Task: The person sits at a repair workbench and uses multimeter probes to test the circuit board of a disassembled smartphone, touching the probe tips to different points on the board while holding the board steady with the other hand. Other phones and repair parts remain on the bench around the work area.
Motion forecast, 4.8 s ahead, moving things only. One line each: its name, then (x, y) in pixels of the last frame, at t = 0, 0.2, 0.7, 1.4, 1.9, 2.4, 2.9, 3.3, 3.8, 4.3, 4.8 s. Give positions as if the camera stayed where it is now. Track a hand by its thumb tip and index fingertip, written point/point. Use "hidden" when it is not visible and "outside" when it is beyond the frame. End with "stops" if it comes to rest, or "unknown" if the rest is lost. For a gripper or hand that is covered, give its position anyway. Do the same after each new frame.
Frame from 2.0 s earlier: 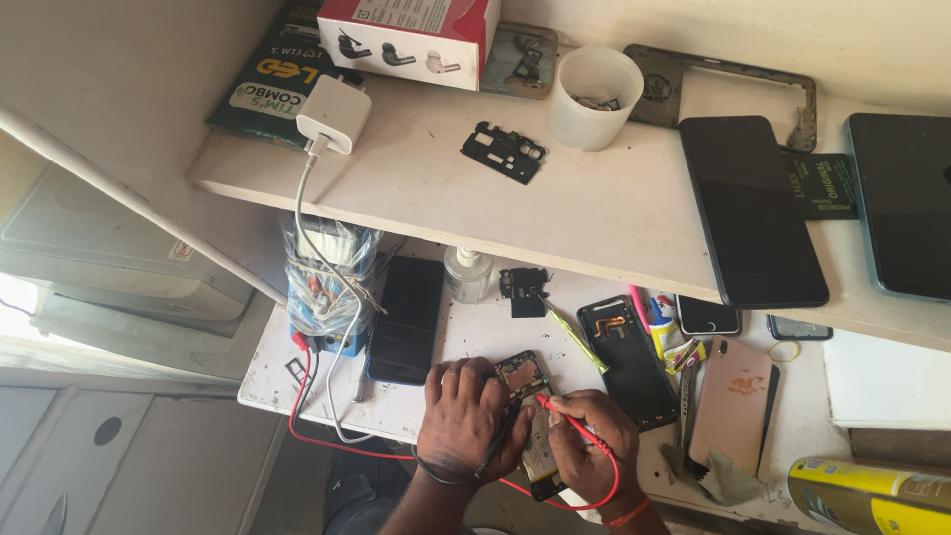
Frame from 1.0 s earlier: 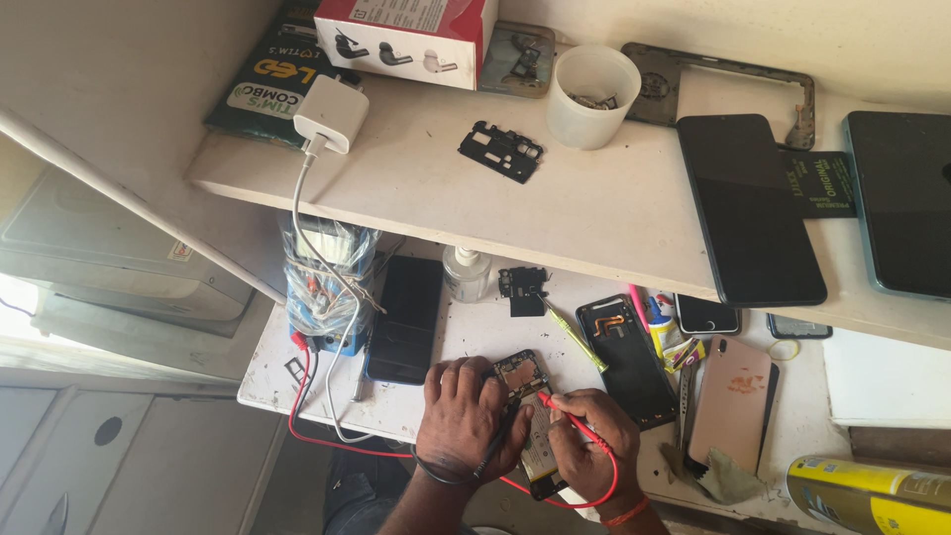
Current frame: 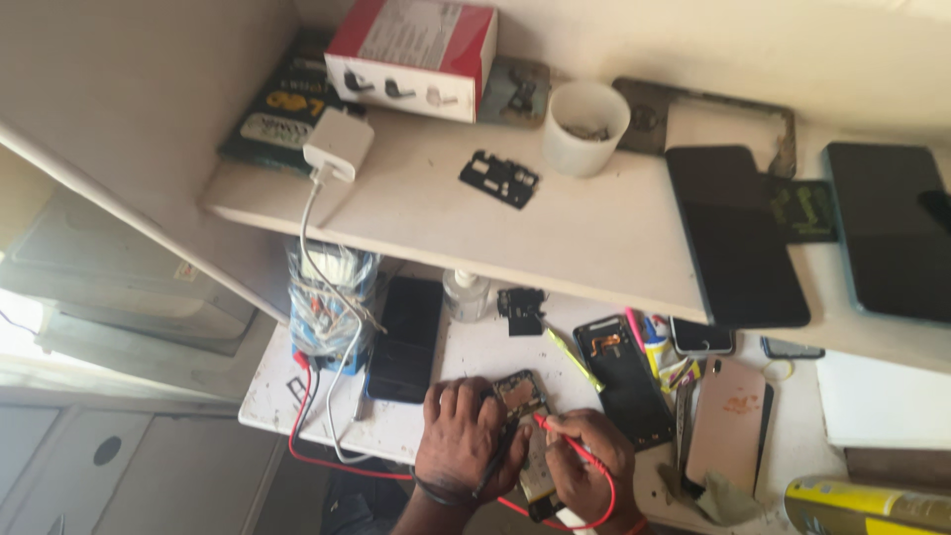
red multimeter probe: (562, 435) (561, 432) (560, 429) (560, 430) (560, 432) (558, 432) (564, 425) (558, 455) (560, 449) stops
right hand: (556, 434)/(556, 424) (555, 431)/(555, 422) (557, 432)/(556, 420) (560, 436)/(558, 417) (558, 435)/(558, 420) (558, 436)/(556, 421) (555, 433)/(547, 411) (537, 499)/(541, 441) (528, 495)/(543, 437) stops

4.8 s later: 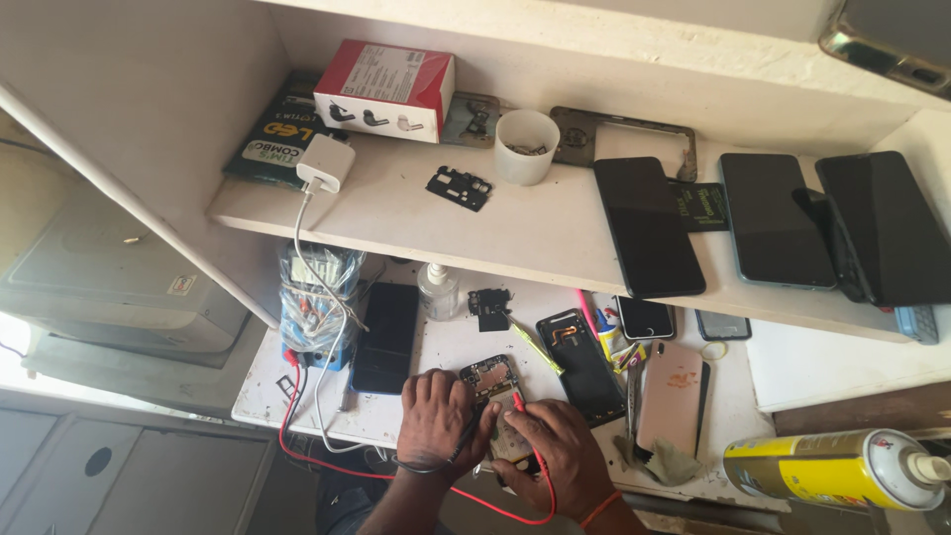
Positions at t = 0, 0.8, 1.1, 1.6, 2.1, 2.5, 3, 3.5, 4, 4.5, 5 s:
red multimeter probe: (526, 421) (527, 418) (530, 424) (541, 410) (534, 417) (539, 421) (537, 422) (550, 429) (544, 431) (541, 406) (535, 408)
right hand: (496, 466)/(512, 413) (507, 458)/(514, 413) (510, 457)/(515, 413) (519, 438)/(527, 397) (518, 445)/(522, 407) (522, 442)/(525, 414) (521, 442)/(524, 414) (536, 425)/(535, 394) (533, 429)/(532, 397) (536, 410)/(536, 392) (529, 409)/(531, 395)

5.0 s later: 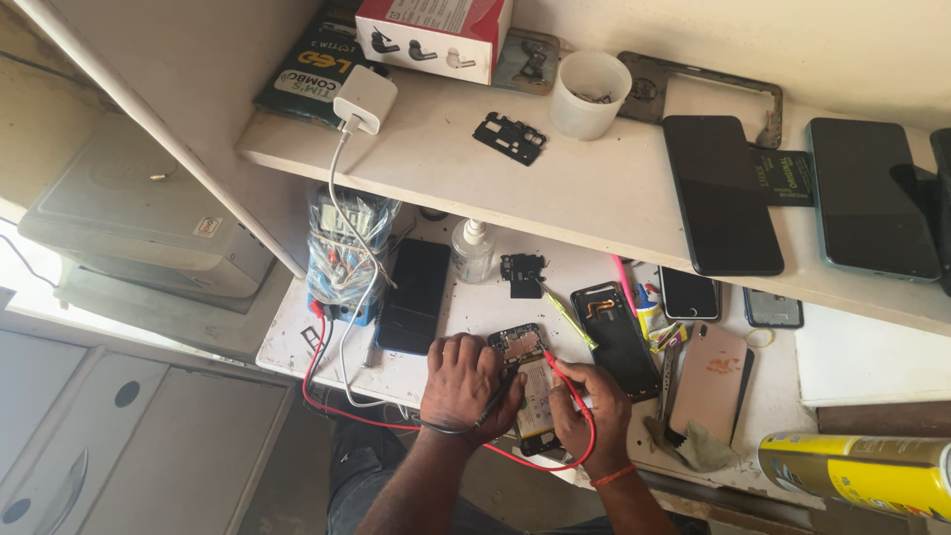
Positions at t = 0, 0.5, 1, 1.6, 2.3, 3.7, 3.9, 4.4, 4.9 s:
left hand: (520, 379)/(494, 356) (521, 378)/(494, 356) (520, 376)/(494, 353) (520, 374)/(494, 352) (521, 378)/(511, 354) (521, 381)/(513, 359) (523, 383)/(509, 358) stops

